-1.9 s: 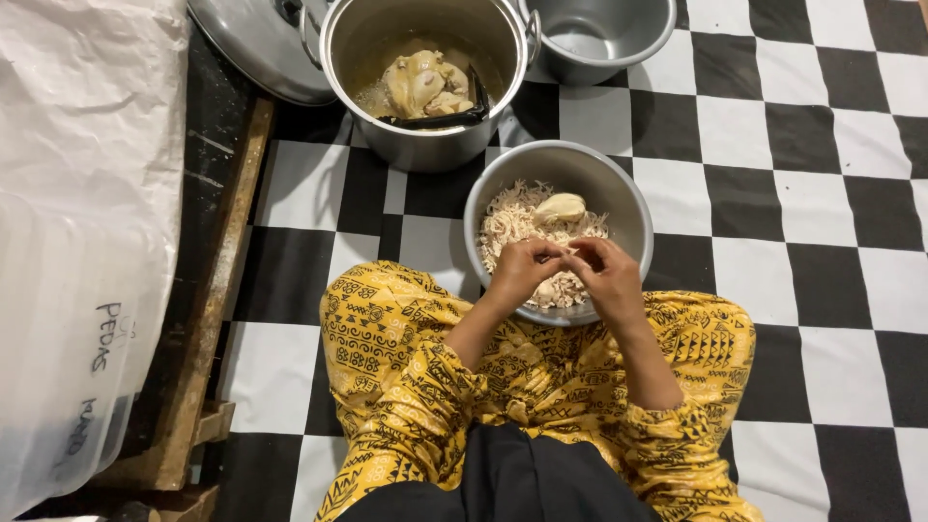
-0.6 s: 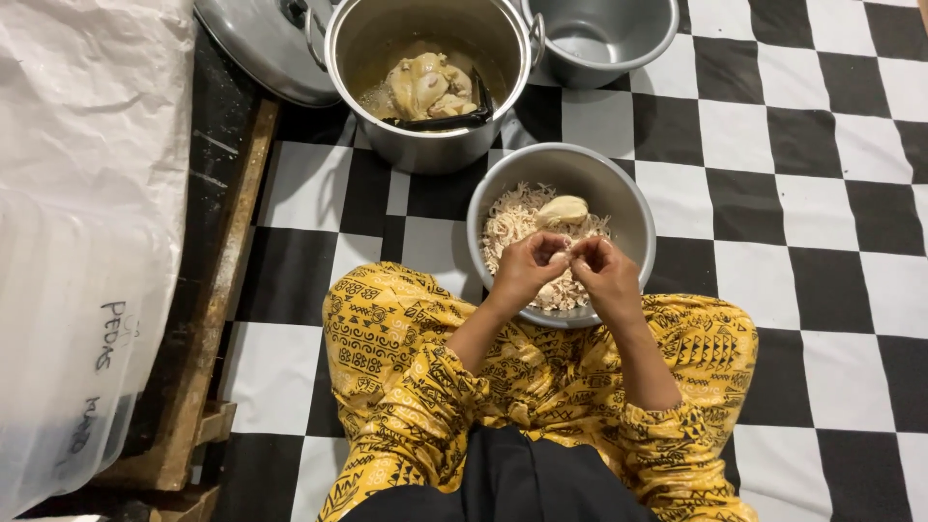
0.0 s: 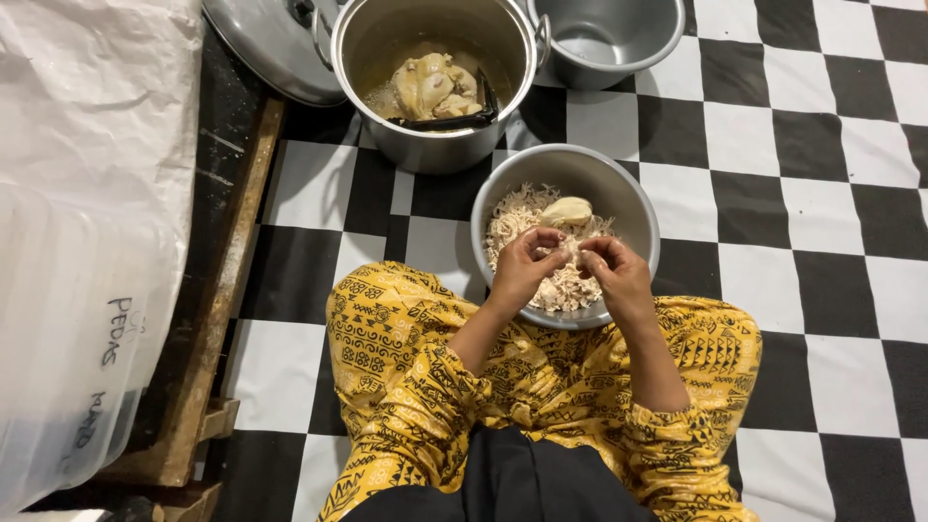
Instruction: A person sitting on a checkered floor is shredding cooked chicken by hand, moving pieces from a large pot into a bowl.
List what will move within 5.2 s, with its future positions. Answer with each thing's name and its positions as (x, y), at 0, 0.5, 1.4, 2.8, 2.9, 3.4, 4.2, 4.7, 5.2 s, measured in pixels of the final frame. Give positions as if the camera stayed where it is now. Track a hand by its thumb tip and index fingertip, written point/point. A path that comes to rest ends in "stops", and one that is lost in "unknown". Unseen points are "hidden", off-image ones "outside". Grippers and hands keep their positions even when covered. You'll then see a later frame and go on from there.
left hand: (567, 257)/(563, 237) (569, 256)/(562, 231) (568, 259)/(563, 233) (563, 254)/(560, 231) (564, 260)/(565, 240) (571, 259)/(566, 243) (569, 261)/(566, 244) (565, 260)/(558, 229) (562, 257)/(550, 223)
right hand: (584, 256)/(581, 249) (583, 265)/(584, 242) (586, 255)/(577, 246) (565, 262)/(567, 247) (572, 258)/(569, 245) (590, 257)/(580, 245) (584, 254)/(576, 245) (581, 261)/(577, 252) (565, 268)/(564, 253)

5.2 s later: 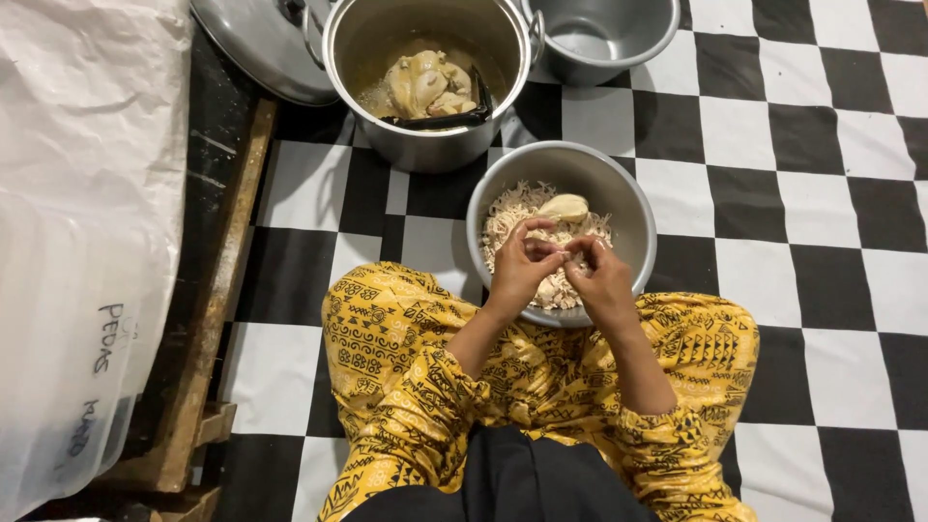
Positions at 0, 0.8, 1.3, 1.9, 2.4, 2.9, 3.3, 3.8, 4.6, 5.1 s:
small chicken shred: hidden hidden (557, 238) (562, 219) (557, 227) (553, 223) (553, 222) (548, 226) (549, 228) (558, 231)
left hand: (564, 258)/(552, 223) (540, 284)/(543, 280) (554, 247)/(555, 238) (562, 226)/(556, 212) (554, 235)/(553, 217) (558, 232)/(547, 212) (564, 228)/(553, 211) (559, 233)/(548, 219) (552, 234)/(547, 218) (549, 236)/(553, 224)
right hand: (568, 268)/(566, 254) (601, 262)/(595, 253) (563, 251)/(563, 232) (561, 234)/(567, 216) (561, 242)/(558, 224) (563, 237)/(560, 220) (559, 236)/(560, 223) (556, 245)/(556, 230) stops

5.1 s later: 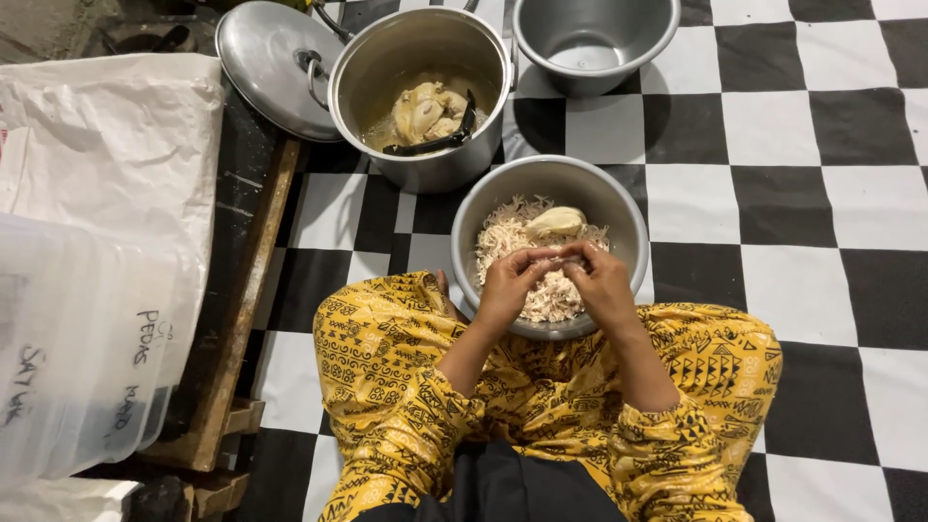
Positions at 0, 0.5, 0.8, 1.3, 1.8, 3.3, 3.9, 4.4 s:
left hand: (545, 267)/(550, 254) (552, 274)/(546, 246) (551, 271)/(542, 245) (549, 276)/(553, 262) (562, 283)/(553, 261) (552, 317)/(547, 318) (551, 318)/(548, 315) (569, 279)/(576, 243)
right hand: (565, 270)/(559, 260) (562, 271)/(554, 260) (557, 278)/(553, 268) (564, 277)/(564, 266) (563, 285)/(567, 266) (573, 331)/(581, 330) (579, 291)/(577, 284) (573, 292)/(575, 279)

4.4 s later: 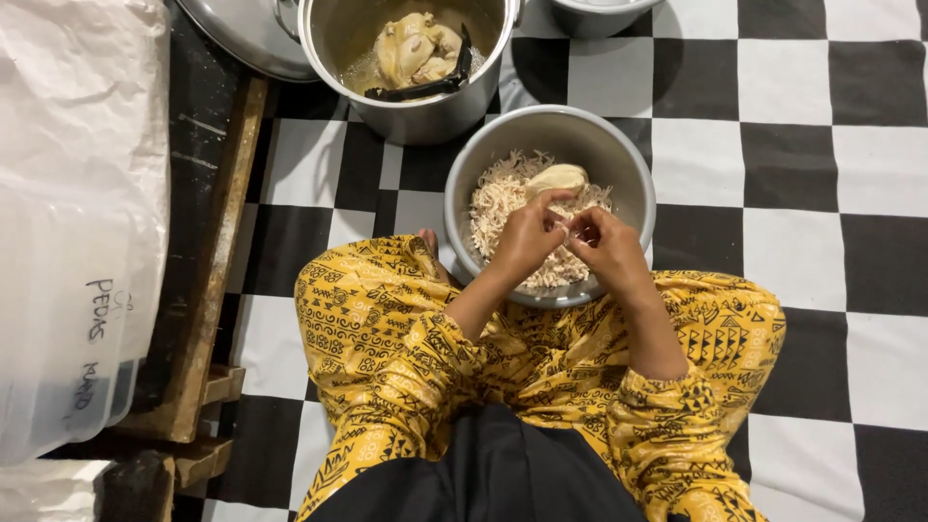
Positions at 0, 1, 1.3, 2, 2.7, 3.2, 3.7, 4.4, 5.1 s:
left hand: (567, 233)/(577, 194) (543, 230)/(558, 194) (529, 240)/(532, 237) (549, 238)/(548, 225) (550, 236)/(547, 202) (554, 237)/(549, 205) (558, 237)/(557, 229) (560, 238)/(557, 231) (540, 225)/(542, 221)
right hand: (570, 247)/(572, 233) (587, 223)/(580, 212) (556, 256)/(558, 242) (577, 232)/(569, 223) (555, 238)/(557, 221) (565, 235)/(560, 212) (563, 240)/(577, 201) (563, 240)/(576, 196) (564, 272)/(565, 255)

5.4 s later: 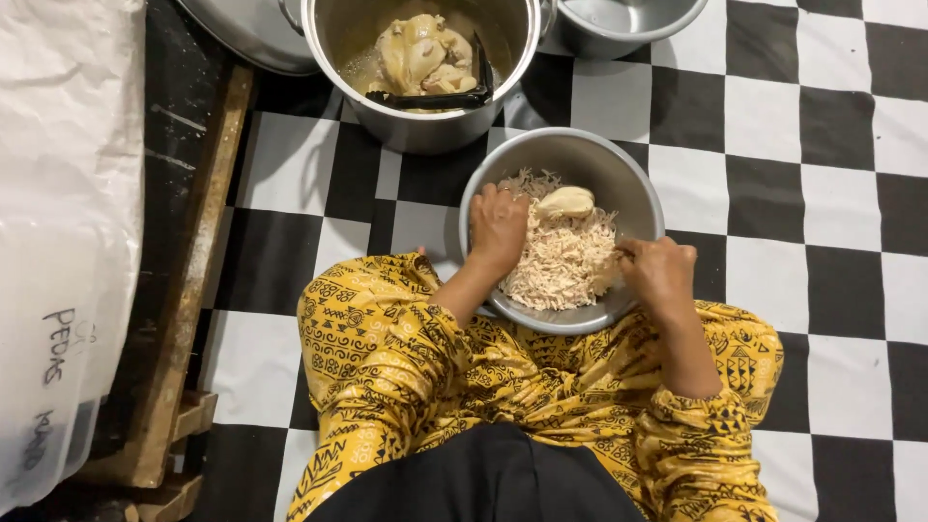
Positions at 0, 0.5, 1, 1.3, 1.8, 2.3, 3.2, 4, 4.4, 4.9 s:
large cooked chicken piece: (566, 202) (566, 202) (566, 202) (566, 202) (566, 202) (566, 202) (587, 164) (581, 222) (614, 227) (635, 226)
strip of chicken meat: hidden hidden hidden hidden hidden hidden hidden (544, 225) (502, 177) (563, 226)
left hand: (523, 208)/(521, 207) (528, 209)/(526, 219) (521, 245)/(522, 254) (537, 241)/(536, 235) (570, 238)/(576, 205) (563, 239)/(569, 216) (566, 215)/(552, 180) (540, 221)/(554, 196) (507, 187)/(499, 165) (560, 229)/(559, 206)
right hand: (626, 259)/(625, 251) (575, 222)/(568, 241) (601, 252)/(593, 244) (549, 247)/(552, 237) (573, 242)/(576, 226) (596, 249)/(589, 239) (594, 180)/(592, 149) (593, 207)/(587, 220) (605, 229)/(617, 234) (551, 255)/(571, 198)

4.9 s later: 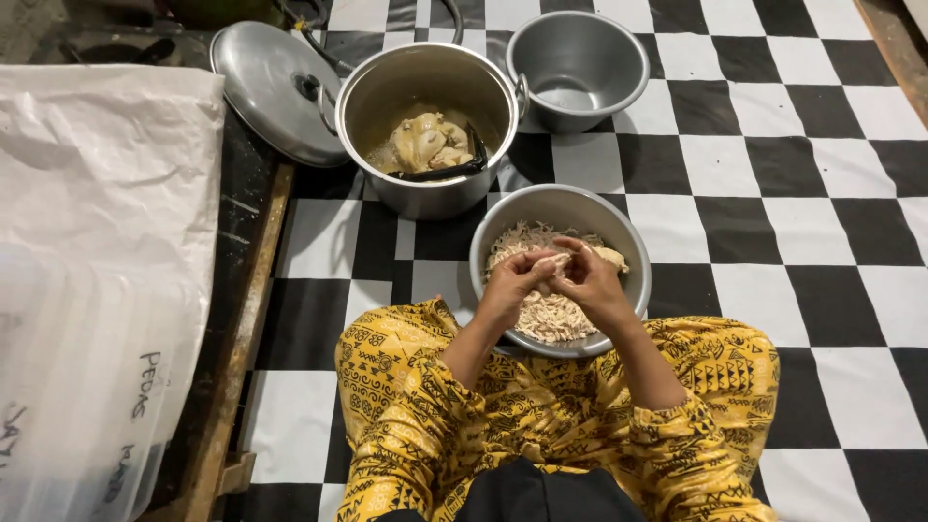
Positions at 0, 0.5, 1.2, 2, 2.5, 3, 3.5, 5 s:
strip of chicken meat: (554, 264) (537, 252) (545, 256) (550, 261) (552, 261) (555, 258) (552, 260) (572, 267)
left hand: (552, 266)/(549, 250) (530, 243)/(534, 234) (547, 262)/(545, 247) (559, 265)/(556, 249) (556, 267)/(554, 249) (557, 268)/(551, 249) (553, 267)/(548, 248) (558, 280)/(560, 273)
right hand: (548, 287)/(557, 240) (605, 276)/(606, 248) (585, 265)/(580, 251) (583, 266)/(582, 249) (579, 270)/(575, 253) (583, 273)/(577, 264) (577, 269)/(576, 263) (585, 263)/(593, 242)

